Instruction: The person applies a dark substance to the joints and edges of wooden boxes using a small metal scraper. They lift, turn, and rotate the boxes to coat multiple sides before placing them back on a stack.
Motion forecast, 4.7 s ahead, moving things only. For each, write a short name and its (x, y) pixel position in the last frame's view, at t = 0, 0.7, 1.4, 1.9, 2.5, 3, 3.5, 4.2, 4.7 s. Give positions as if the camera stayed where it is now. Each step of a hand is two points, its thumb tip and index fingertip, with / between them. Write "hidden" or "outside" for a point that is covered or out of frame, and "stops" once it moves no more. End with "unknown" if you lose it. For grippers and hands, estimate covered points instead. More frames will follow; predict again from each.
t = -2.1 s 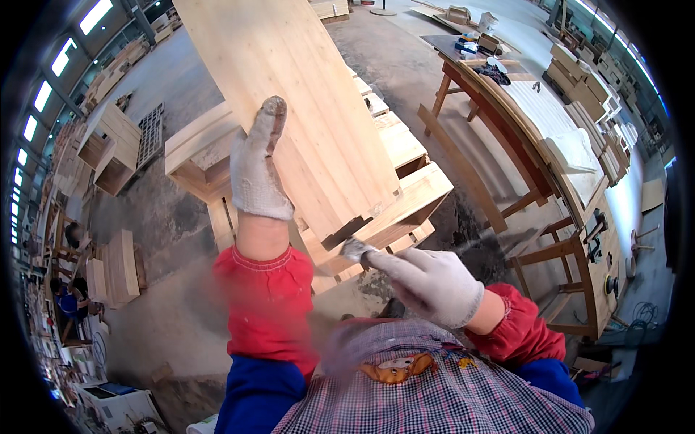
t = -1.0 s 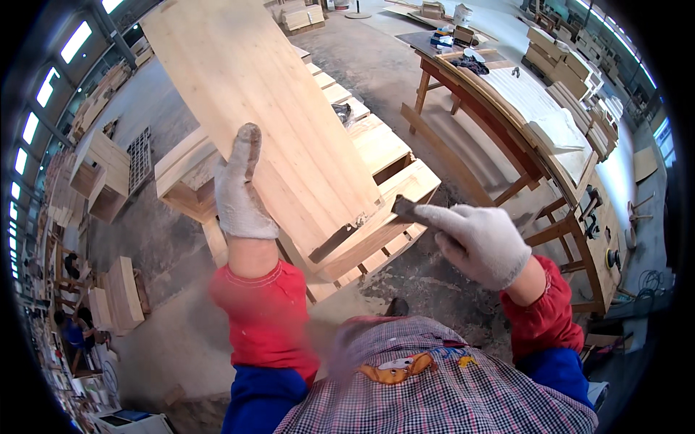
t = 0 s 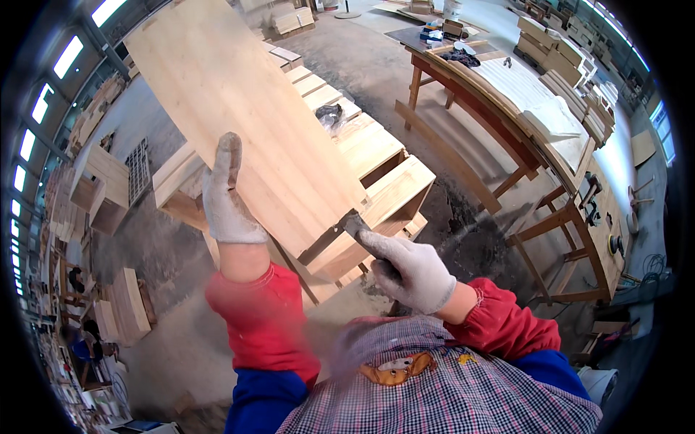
light wooden drawer box: (254, 130) (249, 130) (239, 132) stops
small metal scraper: (364, 235) (363, 243) (370, 220) (377, 231) (381, 220) (380, 228) (389, 223) (353, 249) (346, 248)
left hand: (217, 143)/(229, 125) (213, 141)/(226, 126) (204, 149)/(220, 136) (200, 156)/(216, 137) (201, 156)/(216, 138) (204, 158)/(216, 142) (206, 152)/(221, 135) (213, 152)/(225, 134) (217, 152)/(231, 136)
right hand: (382, 270)/(367, 232) (377, 274)/(363, 242) (416, 235)/(374, 219) (406, 262)/(383, 225) (407, 248)/(386, 217) (413, 261)/(388, 227) (409, 251)/(392, 222) (384, 277)/(362, 250) (397, 262)/(356, 243)

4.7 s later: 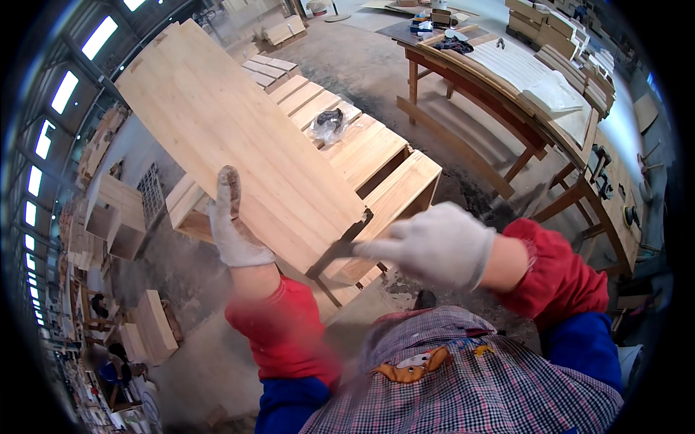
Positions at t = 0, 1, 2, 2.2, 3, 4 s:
light wooden drawer box: (241, 150) (256, 156) (289, 173) stops
small metal scraper: (356, 250) (412, 226) (289, 235) (284, 234) (285, 173) (286, 246)
left hand: (222, 172)/(235, 154) (265, 201)/(270, 192) (331, 274)/(357, 242) (331, 280)/(355, 240) (334, 280)/(358, 244) (330, 283)/(353, 238)
right hand: (408, 259)/(365, 243) (434, 234)/(408, 226) (331, 271)/(290, 232) (329, 273)/(285, 236) (337, 222)/(292, 176) (356, 284)/(292, 245)

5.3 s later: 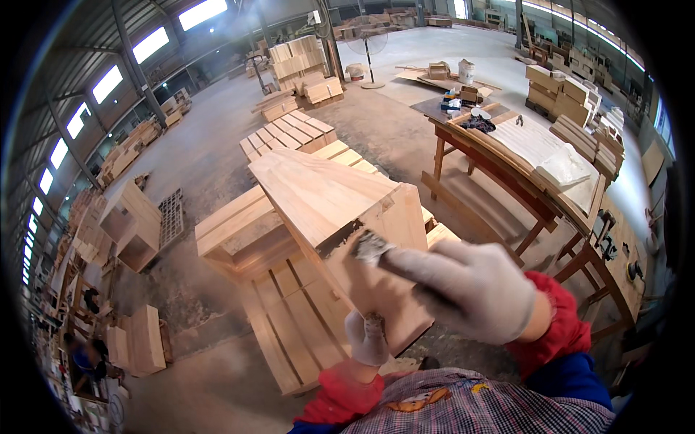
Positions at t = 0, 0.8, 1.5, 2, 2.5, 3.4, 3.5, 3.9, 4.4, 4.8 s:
small metal scraper: (384, 256) (374, 257) (354, 269) (435, 194) (401, 192) (399, 241) (395, 246) (391, 253) (350, 275) (396, 226)
left hand: (371, 319)/(385, 288) (367, 318)/(383, 285) (369, 320)/(387, 291) (360, 321)/(367, 304) (367, 325)/(367, 309) (382, 330)/(362, 298) (387, 330)/(364, 295) (366, 322)/(357, 298) (364, 329)/(380, 297) (371, 331)/(362, 299)
right hand: (428, 290)/(404, 252) (393, 293)/(380, 256) (411, 300)/(370, 262) (465, 220)/(442, 191) (433, 241)/(407, 201) (437, 278)/(414, 240) (422, 286)/(404, 244) (413, 288)/(400, 249) (410, 320)/(367, 270) (454, 256)/(415, 227)

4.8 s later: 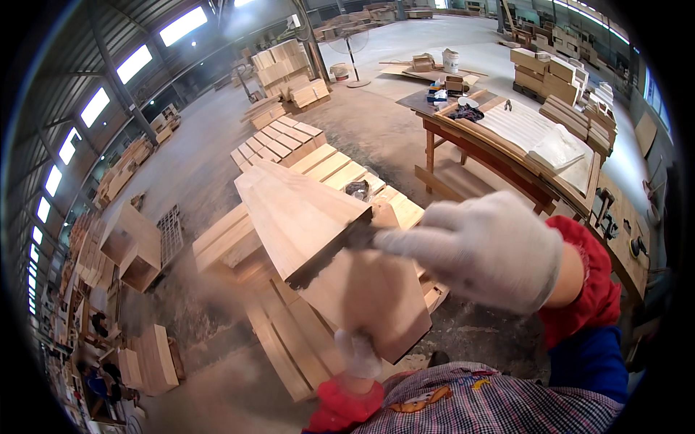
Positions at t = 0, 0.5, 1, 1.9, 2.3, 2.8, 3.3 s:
light wooden drawer box: (328, 245) (331, 245) (334, 237) (333, 240) (330, 247) (337, 257) (364, 262)
small metal scraper: (376, 239) (403, 231) (371, 281) (329, 294) (379, 242) (448, 174) (484, 336)
left hand: (368, 338)/(356, 307) (382, 336)/(356, 307) (361, 331)/(380, 305) (360, 338)/(381, 308) (359, 333)/(336, 314) (365, 336)/(350, 315) (441, 354)/(436, 332)
right hand: (439, 264)/(395, 239) (445, 270)/(411, 234) (405, 318)/(376, 277) (391, 332)/(348, 293) (438, 263)/(398, 234) (479, 207)/(449, 181) (475, 290)/(471, 277)

